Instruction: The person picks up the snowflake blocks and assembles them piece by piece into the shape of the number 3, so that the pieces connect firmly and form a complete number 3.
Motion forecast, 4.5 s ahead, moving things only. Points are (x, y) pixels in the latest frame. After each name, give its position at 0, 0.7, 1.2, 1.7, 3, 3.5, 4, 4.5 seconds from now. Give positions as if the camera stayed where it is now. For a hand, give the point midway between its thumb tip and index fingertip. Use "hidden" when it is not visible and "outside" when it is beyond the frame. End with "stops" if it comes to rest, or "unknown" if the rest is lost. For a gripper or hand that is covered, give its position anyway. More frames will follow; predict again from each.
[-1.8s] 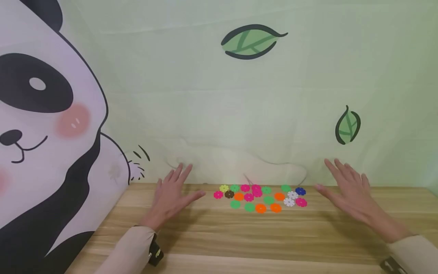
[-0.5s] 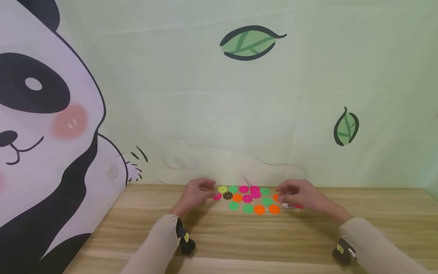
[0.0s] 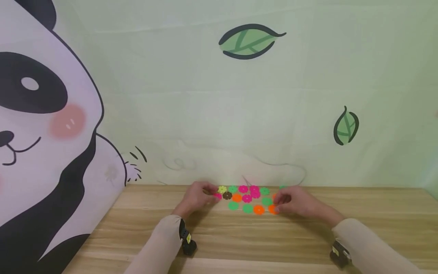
pink snowflake block: (218, 196) (217, 200) (218, 201) (222, 202) (240, 203) (240, 202) (243, 202) (245, 203)
orange snowflake block: (272, 209) (272, 208) (275, 209) (273, 208) (259, 203) (257, 202) (254, 202) (253, 203)
left hand: (216, 191) (216, 196) (216, 196) (219, 197) (235, 196) (235, 194) (235, 195) (238, 196)
right hand: (267, 202) (267, 203) (269, 203) (267, 200) (256, 199) (255, 199) (253, 200) (251, 202)

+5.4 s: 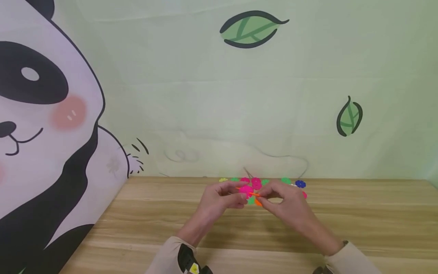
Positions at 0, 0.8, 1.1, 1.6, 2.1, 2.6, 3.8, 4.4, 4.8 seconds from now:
pink snowflake block: (246, 192) (243, 193) (240, 193) (242, 195) (243, 197) (243, 198) (245, 200) stops
orange snowflake block: (255, 195) (247, 199) (244, 201) (244, 204) (244, 206) (245, 207) (245, 211) stops
pink snowflake block: (305, 196) (305, 196) (305, 196) (305, 196) (301, 195) (300, 194) (265, 186) (256, 191) (255, 192)
right hand: (252, 195) (263, 182) (273, 171) (280, 179) (291, 185) (294, 190) (261, 183) (254, 189) (253, 189)

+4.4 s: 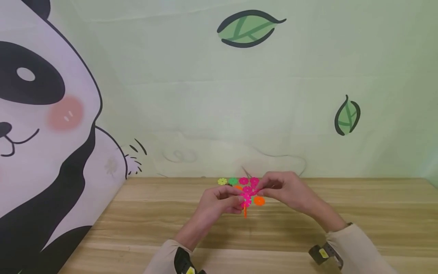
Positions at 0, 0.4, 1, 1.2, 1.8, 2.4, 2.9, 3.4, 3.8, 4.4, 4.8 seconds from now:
pink snowflake block: (255, 191) (253, 192) (252, 192) (251, 192) (250, 193) (250, 195) (250, 195) (244, 195) stops
right hand: (252, 189) (252, 188) (250, 190) (250, 190) (248, 191) (248, 192) (245, 190) (253, 181) (259, 178) (260, 188) (262, 190)

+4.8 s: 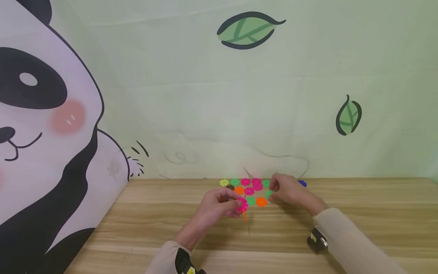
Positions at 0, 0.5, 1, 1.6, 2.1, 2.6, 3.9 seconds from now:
green snowflake block: (269, 194) (260, 188) (254, 184) (250, 185) (249, 187) (247, 188) (239, 194)
right hand: (264, 191) (255, 182) (250, 179) (248, 180) (247, 183) (246, 183) (249, 178)

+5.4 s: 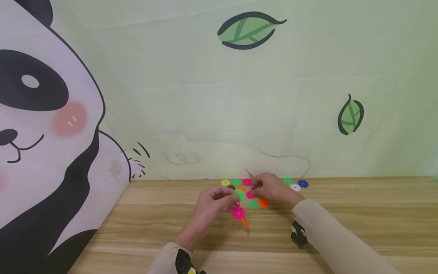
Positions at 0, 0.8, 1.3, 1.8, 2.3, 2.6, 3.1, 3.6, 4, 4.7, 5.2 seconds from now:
pink snowflake block: (239, 213) (240, 215) (241, 216) (242, 219) (242, 219) (241, 219) (240, 221) (240, 223) (249, 223) (248, 219) (247, 220)
orange snowflake block: (245, 222) (247, 224) (247, 227) (248, 230) (247, 231) (247, 231) (245, 233) (245, 235) (258, 232) (257, 226) (256, 227)
pink snowflake block: (239, 205) (240, 206) (242, 207) (243, 209) (243, 209) (242, 209) (241, 211) (241, 212) (247, 213) (245, 211) (244, 211)
green snowflake block: (239, 196) (240, 196) (242, 197) (244, 199) (245, 199) (244, 199) (244, 202) (244, 203) (246, 203) (243, 202) (241, 202)
pink snowflake block: (251, 195) (252, 189) (251, 186) (253, 189) (252, 190) (251, 191) (250, 193) (249, 193) (247, 195) (243, 192) (242, 193)
right hand: (247, 188) (249, 183) (250, 183) (250, 185) (250, 186) (248, 187) (247, 189) (247, 189) (245, 187) (256, 173) (256, 175)

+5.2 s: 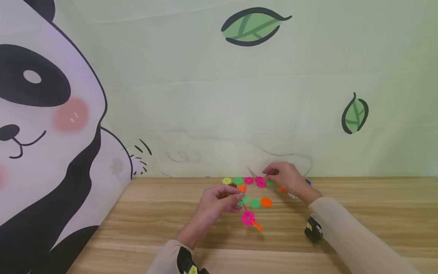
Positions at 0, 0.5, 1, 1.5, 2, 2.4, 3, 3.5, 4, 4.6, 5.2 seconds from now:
orange snowflake block: (257, 226) (260, 224) (260, 226) (259, 227) (254, 231) (251, 231) (248, 233) (257, 229) stops
green snowflake block: (243, 201) (244, 202) (245, 202) (245, 203) (245, 203) (244, 203) (243, 204) (243, 205) (243, 207) (240, 210) (239, 209)
pink snowflake block: (244, 191) (244, 191) (245, 192) (246, 193) (248, 193) (247, 194) (245, 195) (246, 196) (245, 198) (241, 201) (240, 201)
pink snowflake block: (261, 183) (260, 182) (263, 188) (258, 183) (253, 182) (251, 184) (250, 187) (248, 186) (245, 189) (242, 192) (240, 191)
right hand: (258, 173) (255, 181) (259, 183) (254, 176) (251, 176) (250, 178) (246, 182) (245, 180) (245, 184) (247, 180) (248, 191)

